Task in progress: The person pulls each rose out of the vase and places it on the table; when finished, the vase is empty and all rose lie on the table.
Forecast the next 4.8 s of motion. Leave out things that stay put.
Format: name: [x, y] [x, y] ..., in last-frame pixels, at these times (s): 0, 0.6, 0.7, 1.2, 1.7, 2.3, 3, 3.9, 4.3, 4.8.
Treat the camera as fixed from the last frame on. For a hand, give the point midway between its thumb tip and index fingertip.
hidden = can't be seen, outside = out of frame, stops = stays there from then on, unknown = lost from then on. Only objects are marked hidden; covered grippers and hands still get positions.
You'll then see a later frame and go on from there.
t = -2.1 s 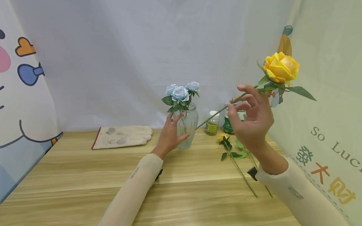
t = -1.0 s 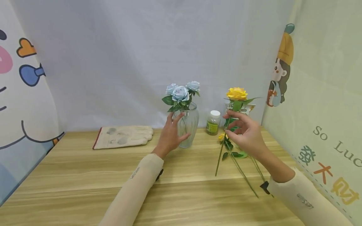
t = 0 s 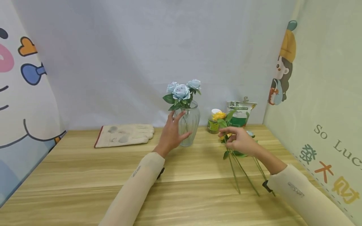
yellow rose: [219, 117] [215, 123] [214, 124] [211, 128] [210, 133] [208, 137] stops
right hand: [217, 136] [215, 139] [215, 140] [214, 143] [212, 147] [214, 141] [203, 125] [191, 113] [185, 111] [179, 111]

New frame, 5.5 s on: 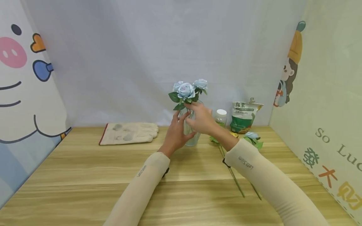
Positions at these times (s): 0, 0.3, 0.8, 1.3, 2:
light blue rose: [186, 92] [186, 92] [195, 83] [208, 74] [227, 55]
right hand: [183, 112] [182, 112] [186, 105] [194, 96] [202, 79]

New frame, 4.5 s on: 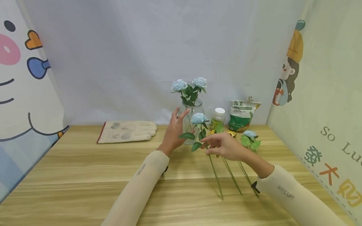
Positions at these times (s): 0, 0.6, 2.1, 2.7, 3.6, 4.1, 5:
light blue rose: [199, 119] [200, 124] [204, 137] [205, 141] stops
right hand: [200, 145] [202, 148] [208, 158] [209, 159] [203, 122] [194, 99] [192, 100]

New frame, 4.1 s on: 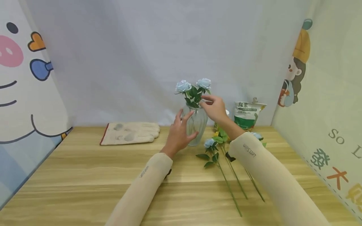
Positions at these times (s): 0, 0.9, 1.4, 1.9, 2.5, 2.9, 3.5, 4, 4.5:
light blue rose: [204, 83] [204, 83] [202, 84] [200, 84] [205, 79] [216, 72] [219, 64] [227, 56] [251, 48]
right hand: [197, 100] [195, 101] [194, 100] [193, 101] [196, 97] [201, 90] [204, 84] [208, 79] [222, 72]

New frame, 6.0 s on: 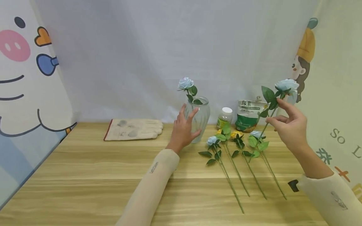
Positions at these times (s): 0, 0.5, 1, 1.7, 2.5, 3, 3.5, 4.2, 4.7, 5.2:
light blue rose: [287, 86] [299, 101] [312, 110] [305, 116] [285, 125] [280, 131] [278, 137] [275, 138] stops
right hand: [264, 109] [276, 117] [289, 123] [283, 128] [272, 139] [270, 144] [270, 149] [276, 147] [266, 136] [246, 129]

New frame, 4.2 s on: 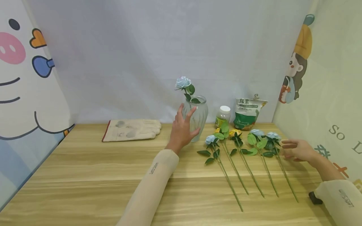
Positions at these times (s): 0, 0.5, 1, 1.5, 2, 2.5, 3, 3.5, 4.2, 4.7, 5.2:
light blue rose: [183, 83] [183, 83] [183, 83] [183, 83] [183, 83] [183, 83] [184, 82] [188, 79] [199, 66] [213, 48] [227, 30]
right hand: [274, 145] [265, 135] [244, 127] [222, 116] [196, 104] [187, 98] [182, 100] [184, 97] [192, 85] [203, 71] [210, 59]

